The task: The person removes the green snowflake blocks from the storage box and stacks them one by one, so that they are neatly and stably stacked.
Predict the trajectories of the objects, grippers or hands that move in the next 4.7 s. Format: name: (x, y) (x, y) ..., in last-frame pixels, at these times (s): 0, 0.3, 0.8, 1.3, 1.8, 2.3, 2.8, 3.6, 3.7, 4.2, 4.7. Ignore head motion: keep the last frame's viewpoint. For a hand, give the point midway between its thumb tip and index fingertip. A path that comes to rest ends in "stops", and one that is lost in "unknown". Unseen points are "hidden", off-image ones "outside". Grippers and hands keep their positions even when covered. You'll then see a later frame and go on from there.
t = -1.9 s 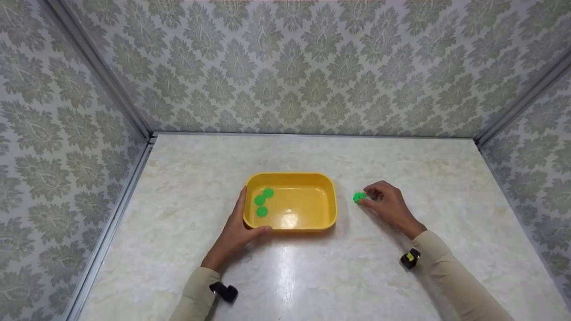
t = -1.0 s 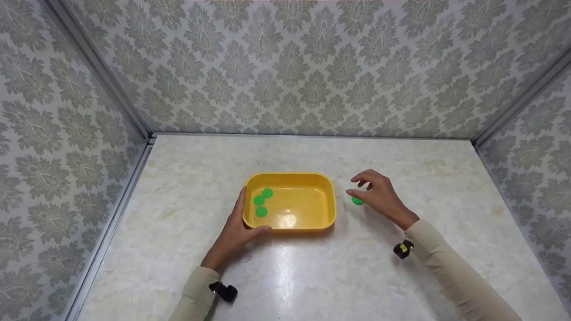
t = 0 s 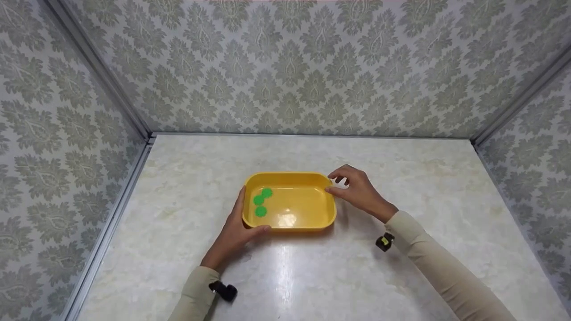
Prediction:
right hand: (321, 182) (314, 181) (303, 182) (288, 191) (277, 198) (269, 202) (264, 207) (258, 213) stops

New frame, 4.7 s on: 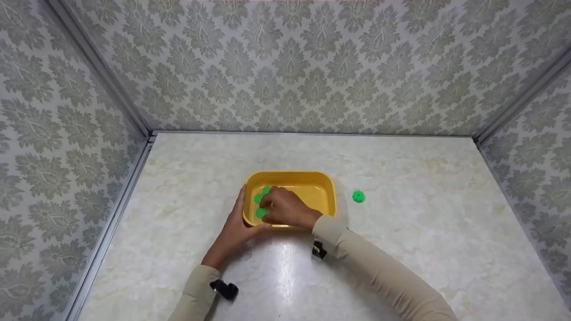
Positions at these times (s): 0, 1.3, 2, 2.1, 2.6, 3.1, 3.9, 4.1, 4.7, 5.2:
green snowflake block: (261, 212) (274, 208) (280, 208) (282, 207) (291, 206) (300, 204) (315, 198) (318, 197) (329, 194) (337, 193)
right hand: (257, 213) (268, 209) (276, 207) (277, 207) (286, 206) (294, 204) (309, 199) (313, 197) (322, 194) (331, 193)

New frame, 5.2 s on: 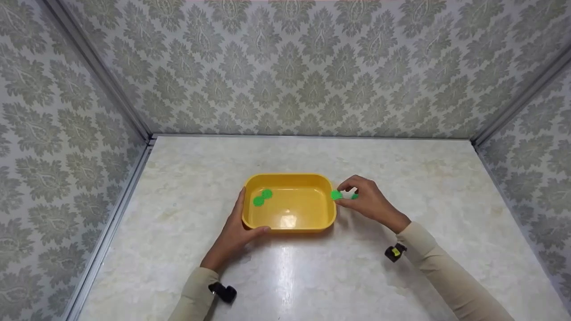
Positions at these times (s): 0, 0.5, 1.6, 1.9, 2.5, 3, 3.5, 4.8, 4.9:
green snowflake block: (336, 195) (347, 193) (357, 196) stops
right hand: (330, 196) (341, 194) (351, 195) (352, 196) (352, 196) (353, 195) (350, 188) (315, 184) (313, 184)

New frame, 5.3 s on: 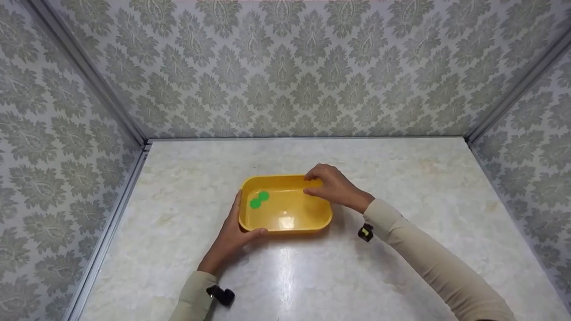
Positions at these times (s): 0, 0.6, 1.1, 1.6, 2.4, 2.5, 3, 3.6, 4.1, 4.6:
right hand: (299, 185) (285, 186) (276, 189) (270, 189) (259, 187) (259, 188) (257, 192) (262, 201) (261, 202) (265, 193)

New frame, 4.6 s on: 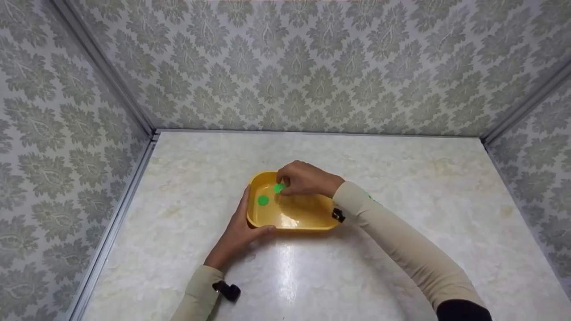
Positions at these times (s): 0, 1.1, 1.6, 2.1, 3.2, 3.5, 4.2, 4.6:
green snowflake block: (279, 188) (334, 187) (356, 189) (365, 193) stops
right hand: (274, 189) (327, 188) (349, 191) (357, 193) (345, 185) (329, 185) (293, 189) (280, 192)

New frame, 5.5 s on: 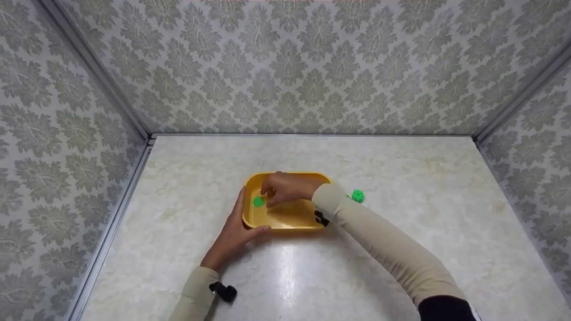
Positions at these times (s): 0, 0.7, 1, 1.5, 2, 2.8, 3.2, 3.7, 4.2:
green snowflake block: (258, 202) (257, 204) (260, 206) (268, 193) (274, 215) (274, 216) (282, 198) (299, 188) (325, 182)
right hand: (259, 200) (257, 204) (260, 205) (267, 194) (275, 199) (273, 216) (278, 200) (295, 190) (319, 184)

